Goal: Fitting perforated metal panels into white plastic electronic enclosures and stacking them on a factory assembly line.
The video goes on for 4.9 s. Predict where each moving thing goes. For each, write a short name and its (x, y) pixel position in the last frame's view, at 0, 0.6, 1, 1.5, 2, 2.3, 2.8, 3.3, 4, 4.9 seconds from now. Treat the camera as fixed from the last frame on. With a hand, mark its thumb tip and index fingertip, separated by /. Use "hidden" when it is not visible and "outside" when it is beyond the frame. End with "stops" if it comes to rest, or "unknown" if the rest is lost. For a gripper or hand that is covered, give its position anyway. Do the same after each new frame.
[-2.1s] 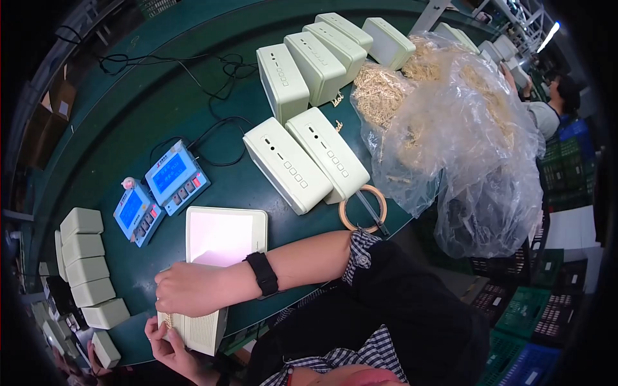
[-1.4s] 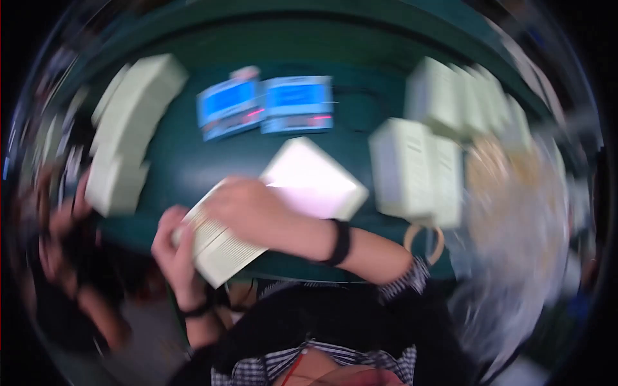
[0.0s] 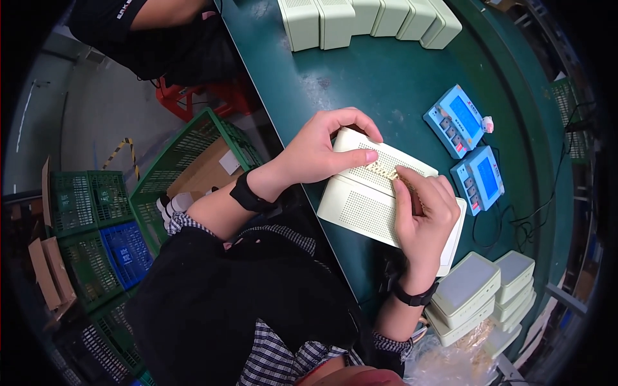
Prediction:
pale green speaker enclosure: (384, 164) (384, 164) (382, 166) (380, 160) (376, 154) (377, 147) (389, 157) stops
gold script logo badge: (382, 171) (381, 171) (386, 170) (390, 164) (388, 157) (381, 147) hidden hidden (387, 172) (387, 172)
gold script logo badge: hidden hidden hidden hidden hidden hidden (449, 211) (438, 220) (380, 212) (371, 210)
left hand: (373, 158)/(376, 146) (374, 160)/(374, 148) (382, 154)/(384, 133) (389, 169)/(379, 150) (386, 165)/(369, 146) (382, 157)/(370, 141) (444, 217)/(446, 194) (423, 210)/(426, 201) (359, 212)/(366, 200) (350, 208)/(359, 203)

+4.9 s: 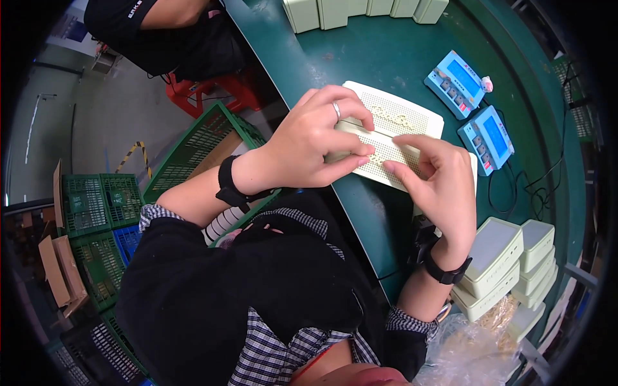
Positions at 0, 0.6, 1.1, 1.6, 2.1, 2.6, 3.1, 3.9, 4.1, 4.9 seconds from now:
pale green speaker enclosure: (394, 114) (386, 114) (386, 114) (388, 116) (379, 108) (378, 109) (382, 111) (387, 118) (397, 121) (364, 114)
pale green speaker enclosure: (381, 160) (387, 161) (384, 159) (379, 162) (375, 154) (373, 157) (375, 158) (381, 161) (390, 166) (349, 169)
left hand: (359, 160)/(366, 151) (344, 191)/(358, 168) (382, 160)/(356, 68) (377, 158)/(359, 74) (371, 155)/(358, 77) (379, 152)/(341, 72) (373, 157)/(346, 73) (369, 170)/(371, 69) (359, 178)/(409, 96) (336, 153)/(360, 138)
right hand: (387, 169)/(402, 141) (394, 168)/(435, 137) (391, 157)/(426, 151) (393, 158)/(426, 154) (384, 152)/(421, 151) (386, 163)/(420, 151) (392, 164)/(420, 151) (392, 171)/(425, 156) (387, 167)/(423, 157) (448, 255)/(451, 242)

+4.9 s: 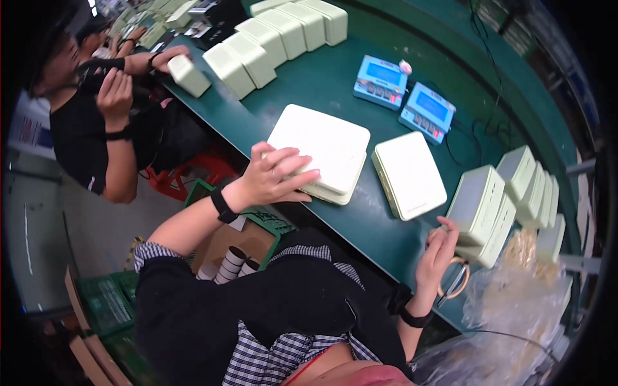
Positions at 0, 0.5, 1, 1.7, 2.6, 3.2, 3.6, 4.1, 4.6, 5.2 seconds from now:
pale green speaker enclosure: (319, 147) (317, 166) (263, 169) (253, 134) (309, 124) (308, 124) (309, 122) (318, 100) (309, 113) (308, 97)
pale green speaker enclosure: (326, 192) (326, 192) (336, 187) (320, 179) (324, 199) (324, 198) (328, 198) (328, 198) (328, 198) (339, 153)
left hand: (306, 187)/(318, 168) (297, 185)/(332, 130) (259, 180)/(261, 180) (259, 157)/(236, 103) (304, 153)/(307, 96) (307, 151)/(310, 90) (306, 151)/(312, 94) (317, 130)/(316, 61) (307, 142)/(315, 94) (346, 189)/(373, 155)
right hand: (439, 227)/(436, 215) (394, 187)/(399, 163) (331, 206)/(344, 140) (332, 207)/(334, 149) (338, 232)/(337, 173) (336, 230)/(335, 169) (382, 208)/(419, 164) (398, 204)/(432, 170) (394, 206)/(422, 166) (448, 211)/(456, 187)

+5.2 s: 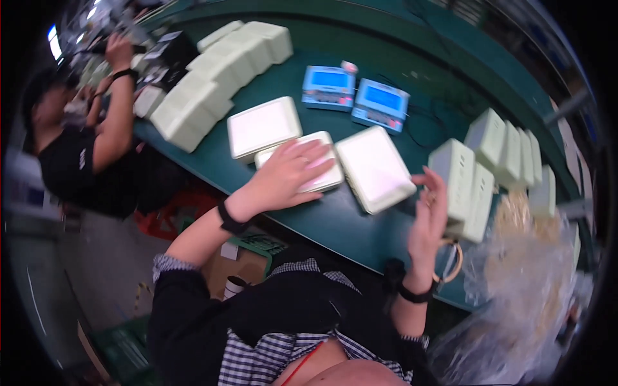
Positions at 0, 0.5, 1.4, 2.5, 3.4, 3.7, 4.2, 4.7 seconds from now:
pale green speaker enclosure: (301, 164) (307, 141) stops
pale green speaker enclosure: (375, 169) (383, 154) stops
pale green speaker enclosure: (193, 110) (193, 110) (177, 118) (328, 207) (364, 200) (357, 212) (355, 197) (355, 199)
pale green speaker enclosure: (177, 125) (177, 125) (165, 134) (327, 256) (352, 235) stops
gold script logo badge: hidden hidden hidden (411, 249) (415, 223) (381, 206) (361, 203) (356, 206)
left hand: (316, 196)/(334, 159) (214, 95)/(174, 84) (183, 111)/(158, 107) (285, 266)/(342, 201) (341, 241)/(374, 192) (360, 202)/(370, 186) (342, 203)/(348, 191) (341, 204)/(346, 195)
right hand: (420, 196)/(423, 171) (421, 203)/(421, 185) (419, 247)/(419, 241) (393, 245)/(393, 233) (403, 222)/(418, 193) (367, 207)/(373, 164) (369, 206)/(368, 196) (370, 211)/(364, 200)

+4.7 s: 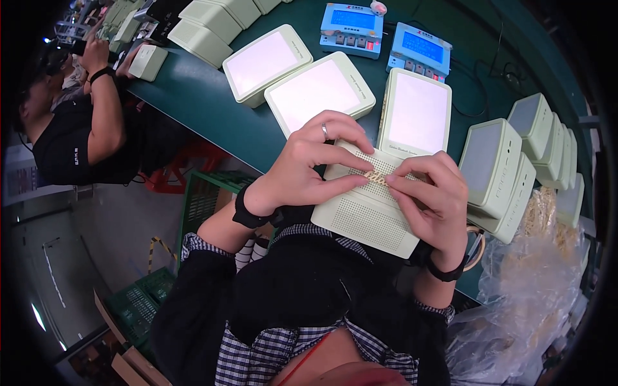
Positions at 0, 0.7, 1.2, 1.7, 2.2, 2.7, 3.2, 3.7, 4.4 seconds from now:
pale green speaker enclosure: (379, 175) (381, 172) (386, 170) (379, 174) (387, 160) (387, 178) (387, 178) (387, 178) (381, 176)
gold script logo badge: (378, 179) (379, 180) (387, 178) (385, 181) (392, 165) (389, 172) (387, 179) stops
gold script logo badge: hidden hidden hidden hidden (459, 169) (404, 186) (372, 221) (372, 225) (372, 228)
left hand: (361, 180)/(367, 171) (371, 172)/(370, 135) (373, 180)/(370, 157) (374, 179)/(379, 159) (381, 151)/(392, 103) (409, 203)/(423, 178) (347, 209)/(341, 200) (333, 191)/(327, 182) (358, 220)/(339, 126)
right hand: (395, 190)/(390, 179) (400, 203)/(393, 179) (398, 181)/(403, 160) (392, 183)/(401, 164) (424, 191)/(454, 115) (396, 229)/(464, 141) (389, 232)/(383, 223) (376, 236)/(369, 223) (375, 233)/(405, 189)

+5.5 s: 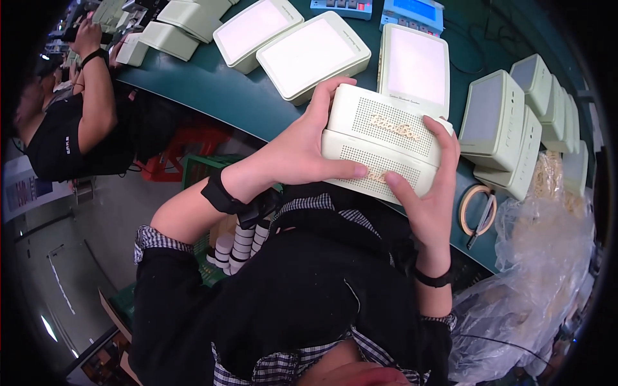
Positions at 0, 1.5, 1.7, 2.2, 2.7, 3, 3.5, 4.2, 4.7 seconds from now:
pale green speaker enclosure: (313, 56) (313, 56) (313, 56) (313, 56) (313, 56) (313, 56) (318, 51) (360, 100) (384, 183)
pale green speaker enclosure: (390, 124) (338, 166) (263, 129) (220, 119) (234, 109) (228, 103) (199, 84) stops
pale green speaker enclosure: (379, 169) (395, 155) (379, 153) (386, 164) (386, 166) (385, 165) (391, 158) (379, 183) (454, 172)
left hand: (366, 174)/(353, 80) (296, 183)/(327, 148) (256, 165)/(250, 121) (211, 146)/(214, 110) (219, 136)/(228, 97) (215, 132)/(225, 92) (319, 102)/(305, 33) (319, 137)/(363, 129) (338, 207)/(382, 228)
right hand: (391, 173)/(427, 120) (383, 200)/(413, 118) (385, 199)/(406, 116) (393, 210)/(408, 128) (395, 209)/(410, 131) (394, 209)/(409, 131) (399, 205)/(415, 123) (384, 202)/(411, 139) (432, 256)/(377, 126)

